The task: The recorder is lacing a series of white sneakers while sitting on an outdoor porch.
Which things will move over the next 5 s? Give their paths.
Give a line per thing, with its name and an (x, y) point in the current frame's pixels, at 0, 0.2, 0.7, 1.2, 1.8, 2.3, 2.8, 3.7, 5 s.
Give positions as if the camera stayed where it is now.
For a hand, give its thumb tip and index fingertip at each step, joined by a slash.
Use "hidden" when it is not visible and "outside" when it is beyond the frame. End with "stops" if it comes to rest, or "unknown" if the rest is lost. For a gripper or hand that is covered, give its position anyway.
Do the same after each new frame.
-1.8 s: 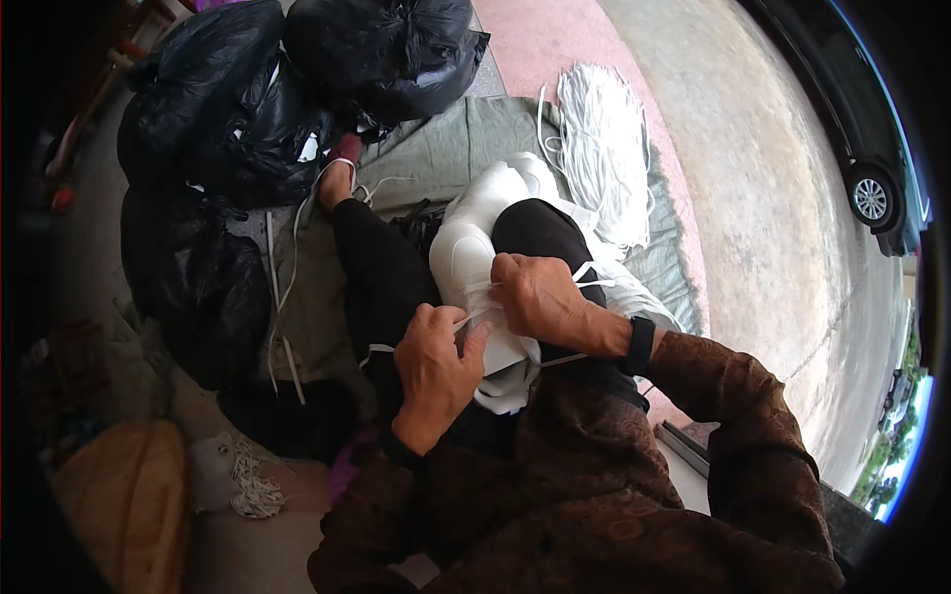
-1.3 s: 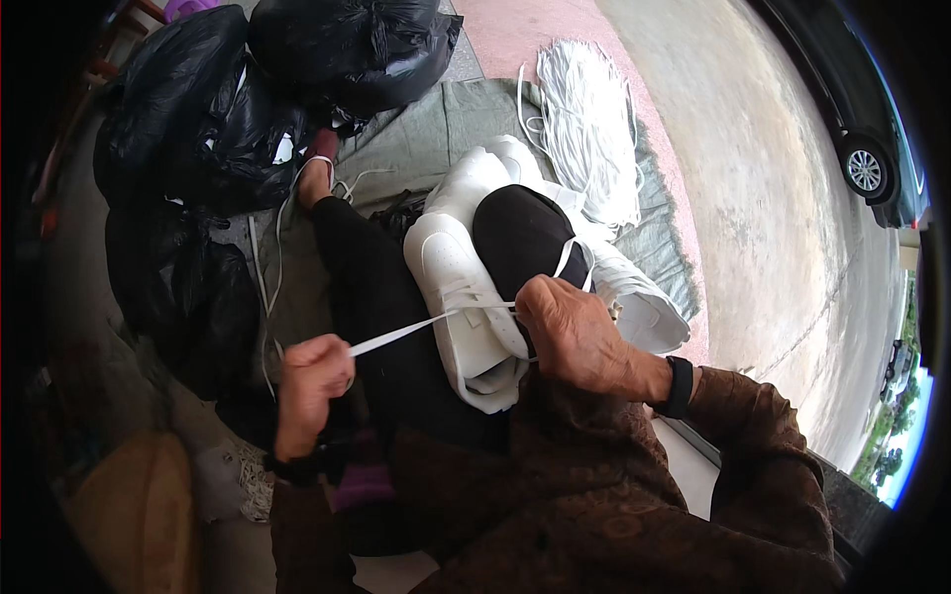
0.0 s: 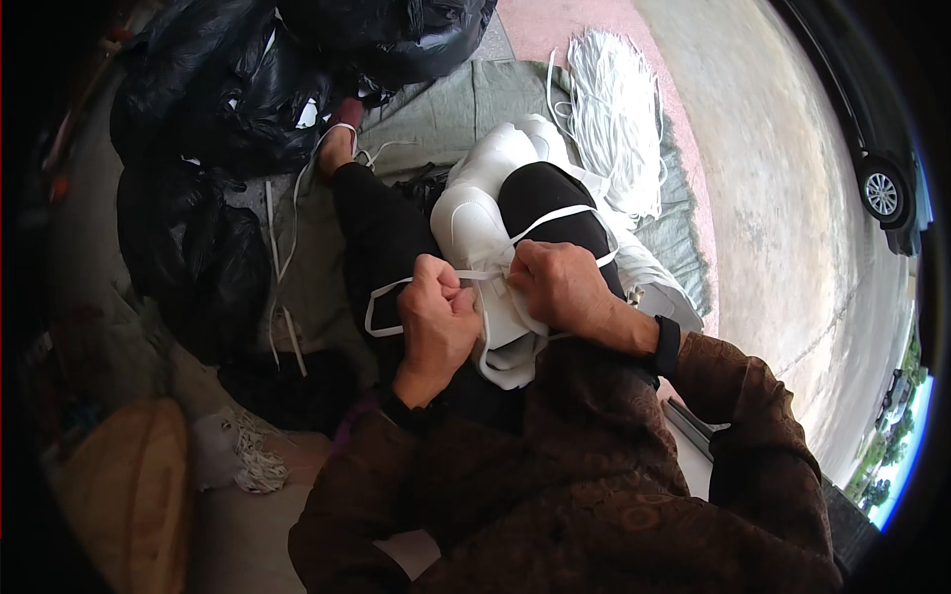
white shoelace: (487, 272) (489, 265) (489, 263) (486, 268) (468, 268) (482, 265) (454, 297) (496, 289) (486, 284)
left hand: (469, 288)/(448, 275) (476, 313)/(453, 263) (470, 327)/(477, 292) (504, 317)/(526, 314) (476, 331)/(494, 335) (483, 339)/(513, 355) (370, 398)/(361, 388) (464, 292)/(464, 290) (414, 289)/(414, 277)
right hand: (515, 285)/(525, 273) (520, 296)/(522, 265) (530, 291)/(524, 280) (543, 293)/(524, 287) (510, 295)/(512, 278) (473, 365)/(461, 348) (484, 284)/(479, 262) (566, 358)/(567, 332) (516, 324)/(513, 338)

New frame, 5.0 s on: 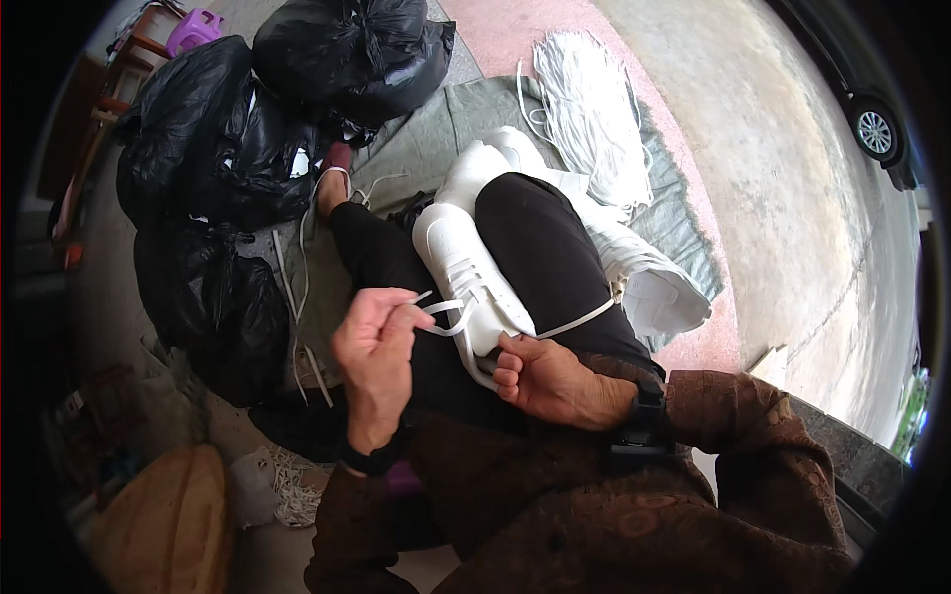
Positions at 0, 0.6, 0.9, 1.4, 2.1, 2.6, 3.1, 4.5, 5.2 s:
white shoelace: (461, 297) (454, 279) (459, 277) (460, 278) (456, 304) (458, 301) (491, 288) (466, 299) (470, 286)
left hand: (394, 311)/(393, 301) (468, 317)/(452, 303) (471, 312)/(456, 304) (468, 302)/(450, 266) (444, 356)/(468, 361) (445, 359)/(466, 370) (451, 337)/(440, 324) (441, 318)/(425, 304) (470, 333)/(440, 283)
right hand: (501, 332)/(501, 345) (486, 343)/(491, 356) (486, 343)/(492, 355) (486, 344)/(490, 357) (491, 307)/(486, 281) (491, 301)/(498, 286) (713, 138)/(706, 140) (508, 317)/(484, 291) (507, 319)/(508, 289)

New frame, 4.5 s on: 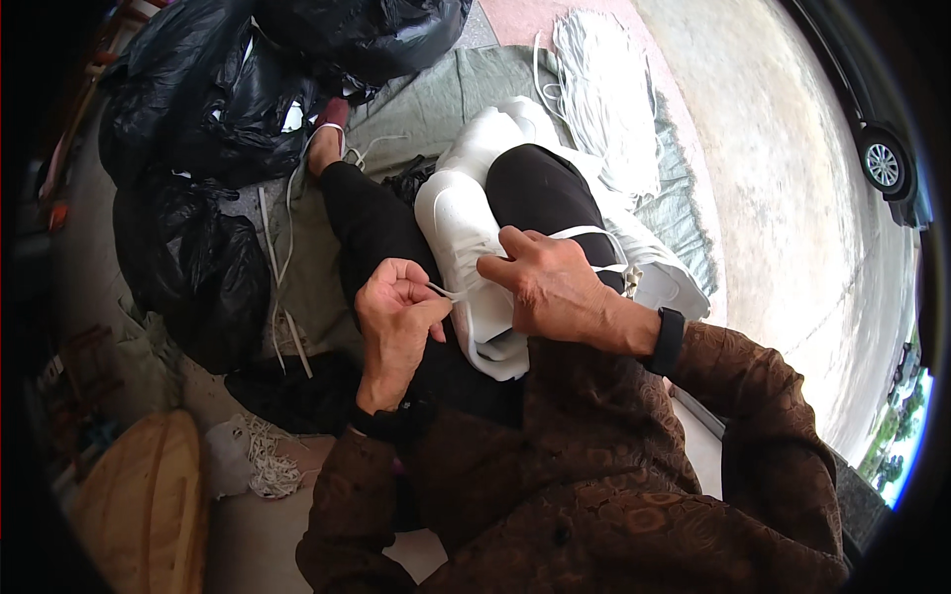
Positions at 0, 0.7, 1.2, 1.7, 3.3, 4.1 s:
white shoelace: (473, 276) (480, 263) (471, 263) (482, 259) (484, 283) (480, 295)
left hand: (444, 295)/(427, 278) (475, 315)/(451, 258) (452, 312)/(419, 274) (459, 313)/(428, 286) (377, 312)/(332, 282) (261, 386)/(271, 401)
right hand: (515, 300)/(493, 270) (516, 303)/(521, 271) (511, 292)/(515, 279) (470, 305)/(470, 288) (693, 230)/(697, 231) (519, 269)/(530, 266)

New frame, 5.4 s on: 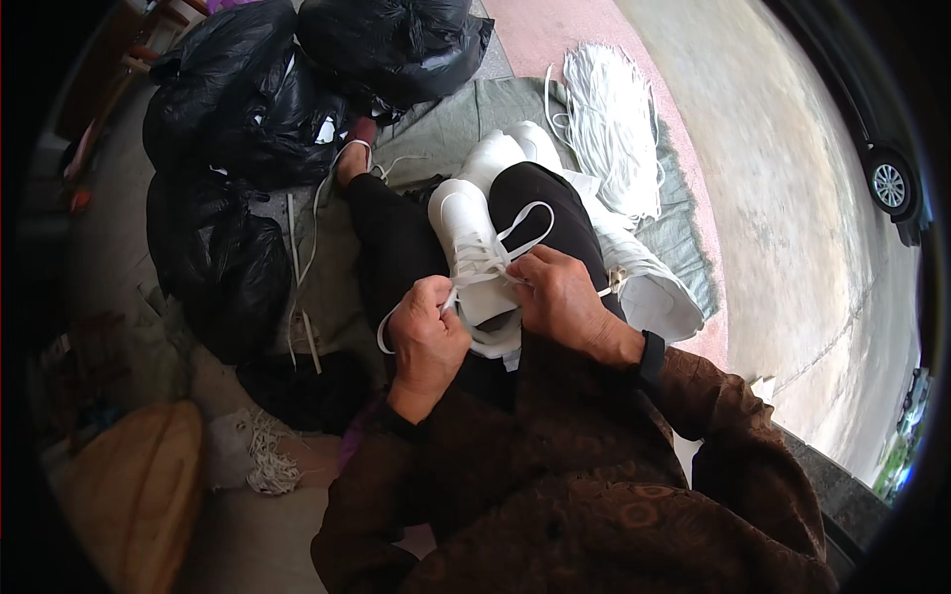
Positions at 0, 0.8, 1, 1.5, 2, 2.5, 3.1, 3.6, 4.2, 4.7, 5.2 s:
white shoelace: (480, 267) (486, 255) (481, 272) (513, 284) (498, 291) (499, 291) (479, 290) (485, 289) (484, 284) (482, 270) (480, 281)
left hand: (449, 310)/(446, 287) (462, 305)/(432, 281) (482, 361)/(471, 331) (489, 327)/(485, 324) (405, 315)/(425, 361) (432, 309)/(403, 280) (257, 292)/(267, 310) (452, 314)/(441, 308) (473, 315)/(461, 281) (467, 317)/(476, 292) (471, 319)/(471, 316)
right hand: (525, 287)/(515, 272) (472, 306)/(475, 297) (475, 418)/(475, 411) (643, 206)/(650, 214) (504, 263)/(513, 279) (666, 146)/(661, 129) (531, 295)/(531, 283) (517, 301)/(522, 291) (518, 303)/(523, 289) (513, 299)/(507, 286) (501, 337)/(504, 320)

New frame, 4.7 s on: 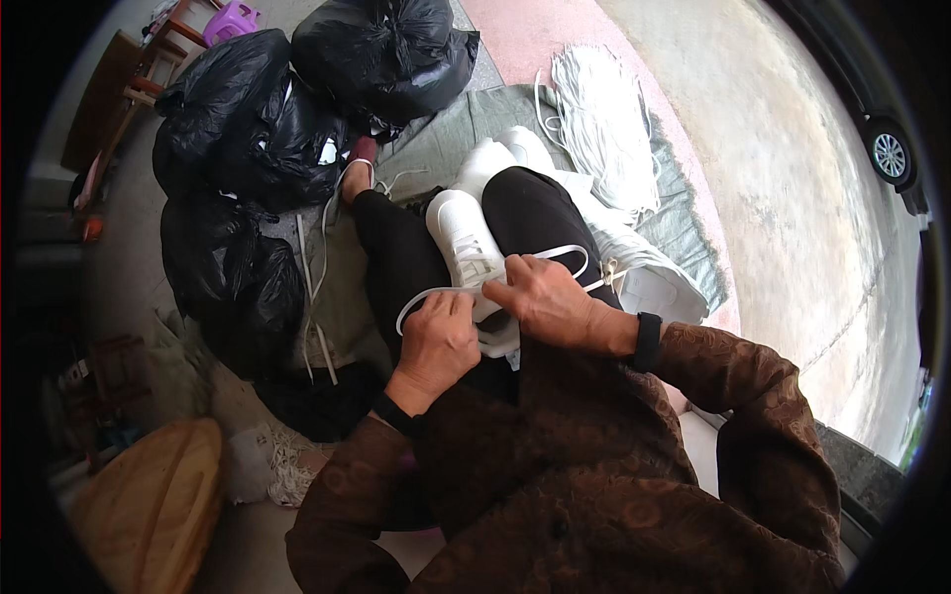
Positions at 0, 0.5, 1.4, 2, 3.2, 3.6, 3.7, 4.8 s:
white shoelace: (477, 278) (476, 285) (480, 278) (467, 280) (471, 296) (453, 270) (476, 260) (476, 260)
stack of white sneaker uppers: (660, 288) (660, 288) (660, 288) (660, 288) (660, 288) (660, 288) (660, 288) (674, 262)
left hand: (463, 322)/(468, 297) (467, 324)/(465, 320) (464, 317)/(470, 310) (463, 315)/(434, 283) (471, 328)/(480, 313) (412, 260)/(398, 243) (405, 273)/(391, 255) (558, 328)/(555, 309)
right hand: (506, 302)/(498, 289) (492, 336)/(492, 320) (503, 302)/(509, 296) (480, 287)/(488, 288) (489, 377)/(480, 365) (517, 268)/(521, 242) (587, 263)/(593, 235) (723, 240)/(707, 228)

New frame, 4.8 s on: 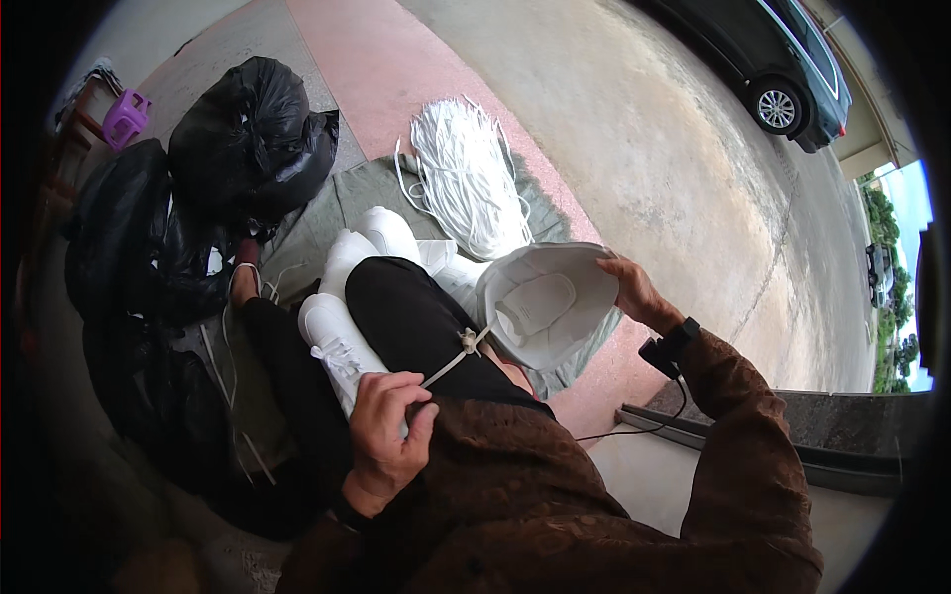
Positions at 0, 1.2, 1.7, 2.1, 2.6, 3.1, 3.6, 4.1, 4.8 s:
stack of white sneaker uppers: (547, 304) (360, 391) (366, 401) (353, 367) (336, 349) (345, 359) (350, 351) (333, 338) (333, 338)
white sneaker upper: hidden (535, 281) (511, 291) stops
white shoelace: hidden hidden hidden hidden hidden hidden hidden (384, 356) (460, 302)
left hand: (432, 406)/(422, 392) (342, 432)/(343, 412) (345, 432)/(342, 419) (364, 426)/(335, 422) (359, 427)/(326, 406) (377, 426)/(350, 427) (369, 415)/(346, 412) (343, 428)/(351, 447) (195, 340)/(202, 337)
right hand: (595, 267)/(579, 257) (576, 320)/(580, 320) (449, 447)/(432, 438) (408, 431)/(393, 425) (389, 402)/(378, 359) (480, 294)/(476, 285) (487, 272)/(487, 269) (413, 319)/(396, 308) (575, 225)/(569, 223)

